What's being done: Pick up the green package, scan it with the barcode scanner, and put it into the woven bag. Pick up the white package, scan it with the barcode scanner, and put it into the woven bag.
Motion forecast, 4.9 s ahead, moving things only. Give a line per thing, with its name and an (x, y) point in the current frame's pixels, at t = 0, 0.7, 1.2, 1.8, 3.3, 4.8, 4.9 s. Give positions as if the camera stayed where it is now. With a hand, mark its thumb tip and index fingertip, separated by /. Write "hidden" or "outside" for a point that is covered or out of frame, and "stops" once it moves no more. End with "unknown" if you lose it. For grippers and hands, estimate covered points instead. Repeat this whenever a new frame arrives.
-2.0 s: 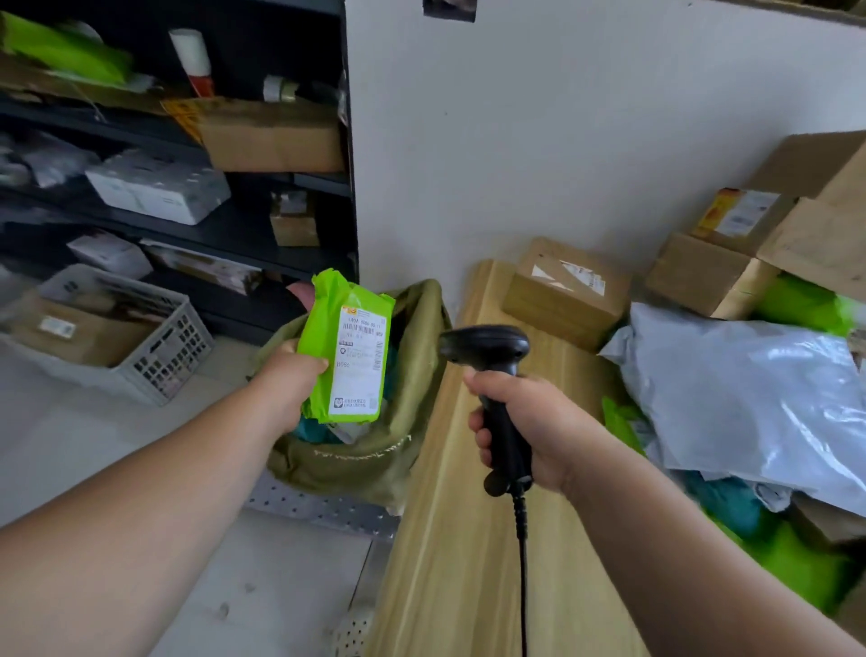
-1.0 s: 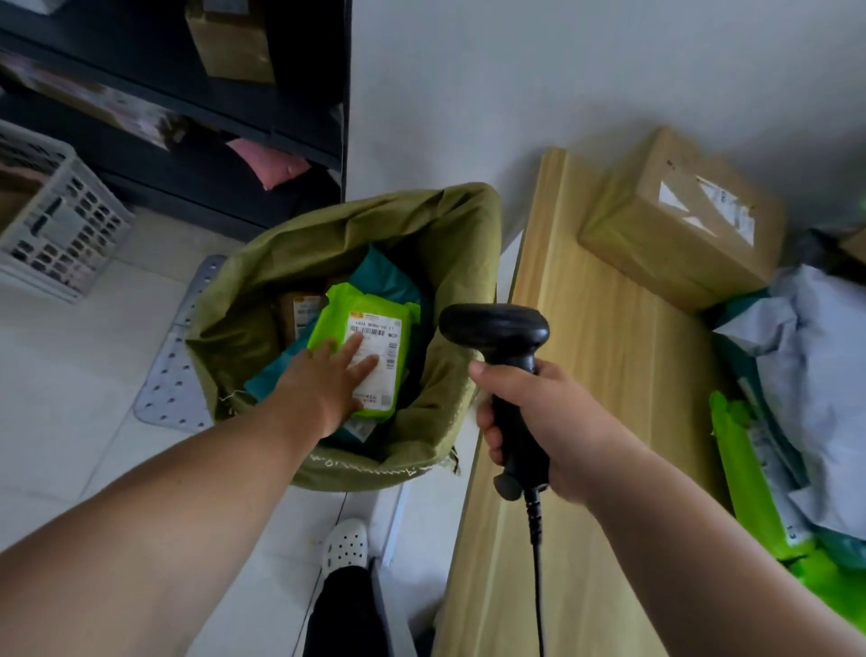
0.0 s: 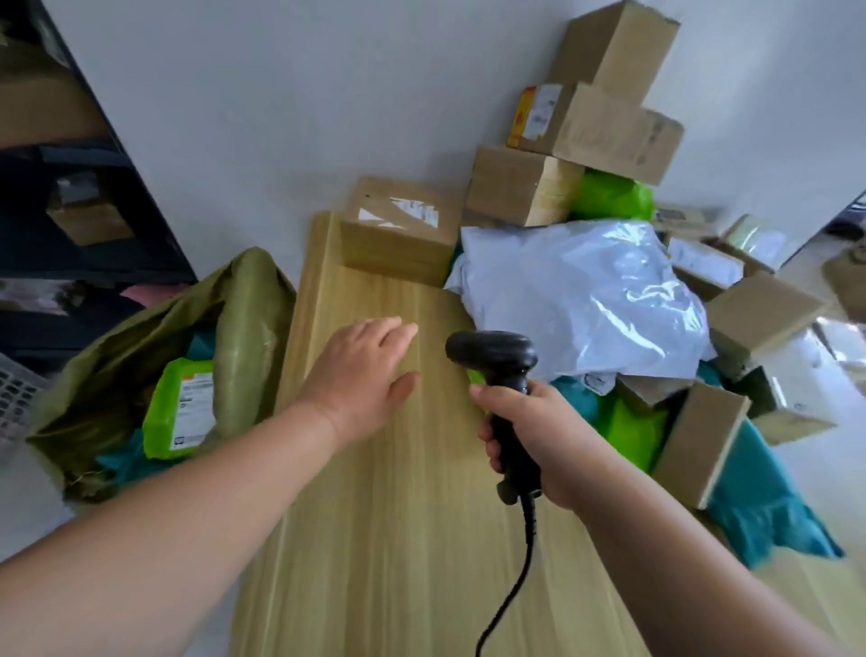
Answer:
black barcode scanner: (502, 398) (728, 400) (771, 382) (660, 392) (477, 470) (456, 445) (444, 441)
white plastic mailer: (582, 301) (582, 301) (565, 305) (407, 353) (373, 494) (361, 443) (352, 444)
left hand: (423, 367)/(416, 313) (601, 365)/(613, 288) (617, 262)/(607, 266) (383, 294)/(401, 331) (374, 429)/(339, 406) (328, 387)/(319, 380) (320, 385)/(311, 379)
right hand: (469, 390)/(485, 404) (691, 382)/(701, 406) (732, 360)/(740, 381) (612, 380)/(628, 401) (444, 460)/(460, 479) (421, 420)/(437, 455) (408, 417)/(422, 449)

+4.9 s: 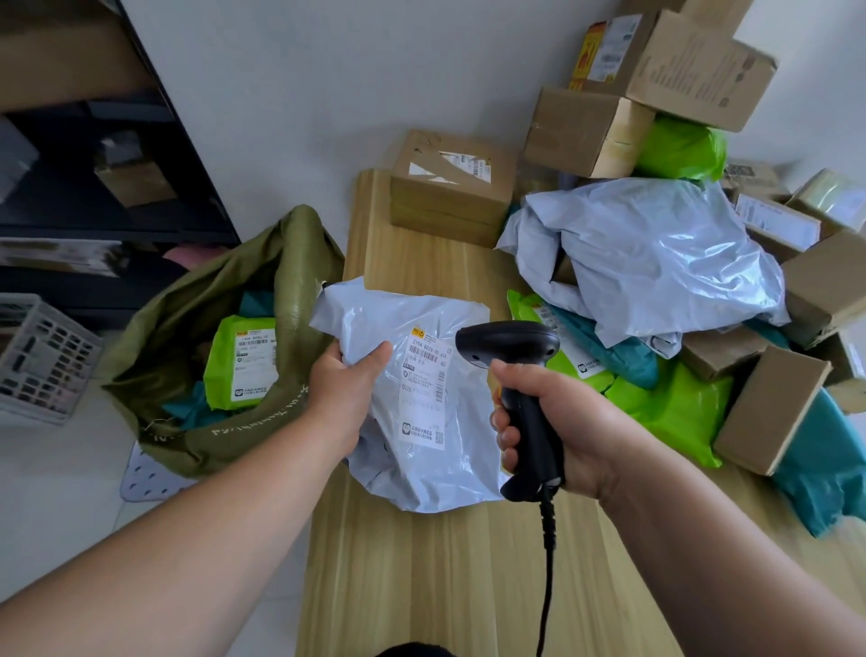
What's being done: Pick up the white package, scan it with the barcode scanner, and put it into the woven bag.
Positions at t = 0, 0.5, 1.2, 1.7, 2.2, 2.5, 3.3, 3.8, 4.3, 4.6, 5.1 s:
black barcode scanner: (521, 393) (371, 317) (267, 317) (248, 309) (249, 311) (266, 305) (693, 376) outside outside outside (813, 477)
white plastic mailer: (413, 398) (219, 289) (209, 339) (223, 350) (237, 381) (217, 365) stops
large white plastic mailer: (656, 257) (656, 257) (656, 257) (656, 257) (656, 257) (656, 257) (656, 257) (656, 257) (693, 248) (769, 246) (576, 316)
left hand: (385, 339)/(376, 333) (155, 224)/(147, 220) (177, 298)/(168, 316) (265, 371)/(253, 325) (273, 396)/(266, 359) (253, 354)/(238, 315) (566, 333)/(552, 255) (703, 331)/(705, 245) (677, 271)/(690, 247) (681, 254)/(698, 220) (503, 333)/(522, 323)
right hand: (484, 368)/(498, 400) (325, 294)/(334, 321) (227, 307)/(253, 328) (216, 308)/(235, 322) (218, 310)/(235, 325) (233, 304)/(251, 316) (647, 358)/(669, 378) (820, 370)/(831, 394) (849, 362)/(855, 390) outside (744, 444)/(741, 458)

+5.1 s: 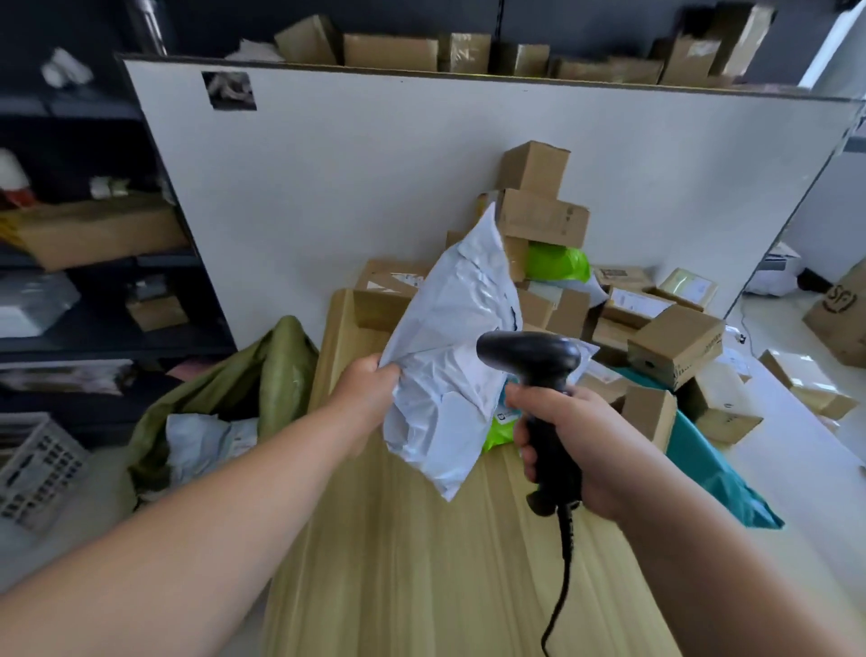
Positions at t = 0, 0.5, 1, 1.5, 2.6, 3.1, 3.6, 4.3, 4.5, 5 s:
black barcode scanner: (541, 406) (502, 459) (492, 442) (535, 456) (472, 453) (475, 436) (461, 390) (275, 363) (247, 364) (234, 384)
large white plastic mailer: (451, 355) (415, 426) (406, 460) (428, 451) (381, 448) (378, 435) (361, 402) (125, 331) (89, 329) (189, 429)
left hand: (398, 363)/(412, 359) (365, 452)/(368, 452) (370, 429)/(333, 391) (462, 412)/(442, 343) (325, 405)/(325, 422) (321, 394)/(324, 412) (290, 367)/(296, 382) (31, 316)/(39, 342) outside/(6, 340) (156, 406)/(155, 429)
right hand: (501, 391)/(513, 405) (467, 446)/(476, 459) (459, 431)/(469, 446) (503, 450)/(514, 462) (440, 440)/(452, 453) (443, 419)/(459, 442) (429, 373)/(436, 396) (241, 351)/(253, 369) (214, 354)/(227, 372) (202, 379)/(219, 394)

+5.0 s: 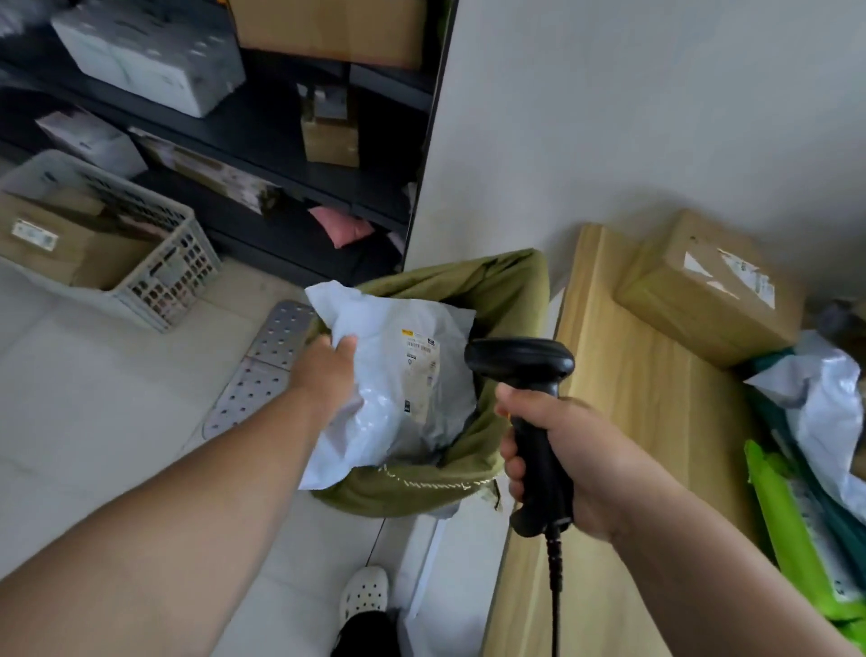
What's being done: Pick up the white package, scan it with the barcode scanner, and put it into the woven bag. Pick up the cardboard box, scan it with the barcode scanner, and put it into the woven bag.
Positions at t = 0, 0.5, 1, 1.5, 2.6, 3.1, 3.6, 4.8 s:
black barcode scanner: (532, 417) (457, 379) (445, 380) (533, 411) outside outside outside outside
large white plastic mailer: (390, 379) (373, 372) (382, 377) (390, 373) stops
left hand: (359, 332)/(342, 350) (407, 408)/(400, 352) (410, 404)/(405, 360) (431, 386)/(425, 343) outside outside outside outside
right hand: (490, 391)/(489, 406) (424, 361)/(431, 379) (416, 364)/(422, 380) (495, 393)/(506, 413) outside outside outside outside

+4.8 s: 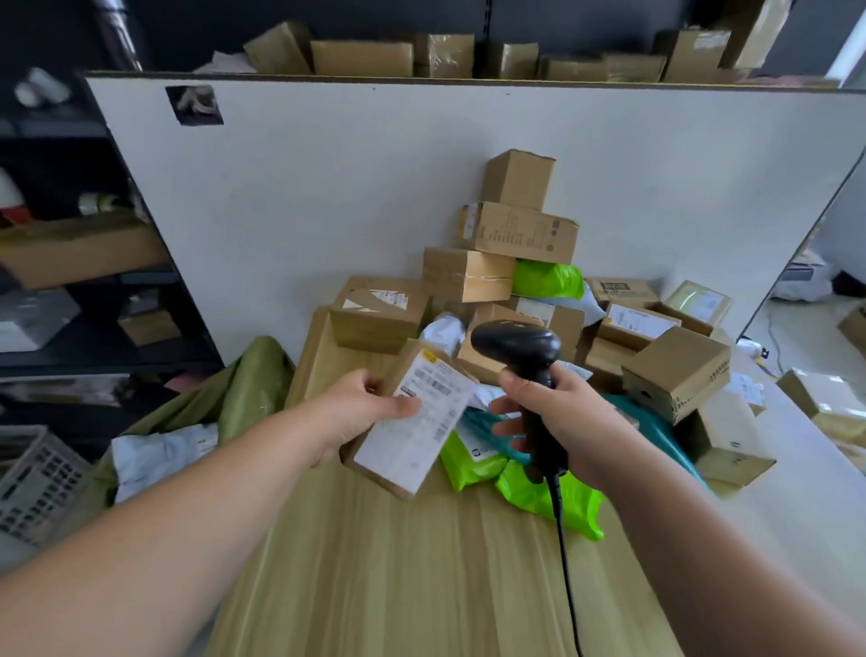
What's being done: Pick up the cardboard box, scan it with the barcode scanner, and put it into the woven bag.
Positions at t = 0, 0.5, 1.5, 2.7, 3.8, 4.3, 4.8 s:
black barcode scanner: (529, 387) (347, 376) (155, 357) (222, 396) (597, 422) (624, 423) (617, 394)
small labelled cardboard box: (411, 419) (255, 381) (122, 398) (190, 443) hidden hidden hidden
small labelled cardboard box: (480, 355) (480, 355) (480, 355) (480, 355) (480, 355) (504, 371) (518, 348)
left hand: (423, 408)/(400, 390) (267, 373)/(255, 371) (134, 393)/(115, 392) (194, 432)/(174, 424) (498, 375)/(489, 328) (498, 389)/(510, 344) (535, 353)/(520, 352)
right hand: (497, 377)/(500, 377) (311, 359)/(328, 385) (121, 348)/(141, 367) (194, 390)/(212, 400) (565, 405)/(576, 420) (595, 403)/(606, 421) (590, 386)/(594, 392)

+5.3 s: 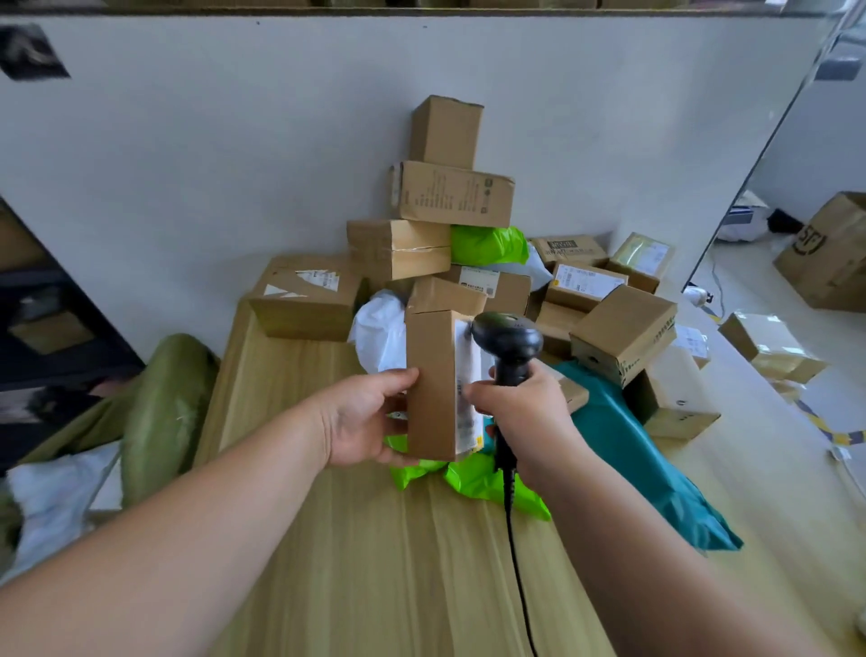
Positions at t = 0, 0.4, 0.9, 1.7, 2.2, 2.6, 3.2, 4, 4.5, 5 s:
black barcode scanner: (509, 375) (481, 374) (476, 401) (400, 392) (153, 400) (12, 409) (38, 412) (124, 421) (281, 427) (533, 431)
small labelled cardboard box: (444, 383) (420, 395) (391, 467) (325, 406) (83, 431) (18, 441) (56, 453) (110, 471) (104, 483) (104, 483)
left hand: (420, 376)/(437, 392) (416, 440)/(396, 391) (374, 417)/(376, 373) (319, 444)/(315, 420) (93, 455)/(77, 428) (20, 469)/(16, 435) (44, 473)/(30, 458) (82, 451)/(74, 449) (217, 406)/(205, 368) (424, 384)/(424, 355)
right hand: (462, 385)/(484, 373) (439, 396)/(456, 373) (430, 434)/(441, 400) (354, 390)/(362, 386) (94, 384)/(135, 414) outside/(1, 424) outside/(29, 425) (84, 415)/(111, 430) (244, 420)/(263, 429) (496, 420)/(516, 434)

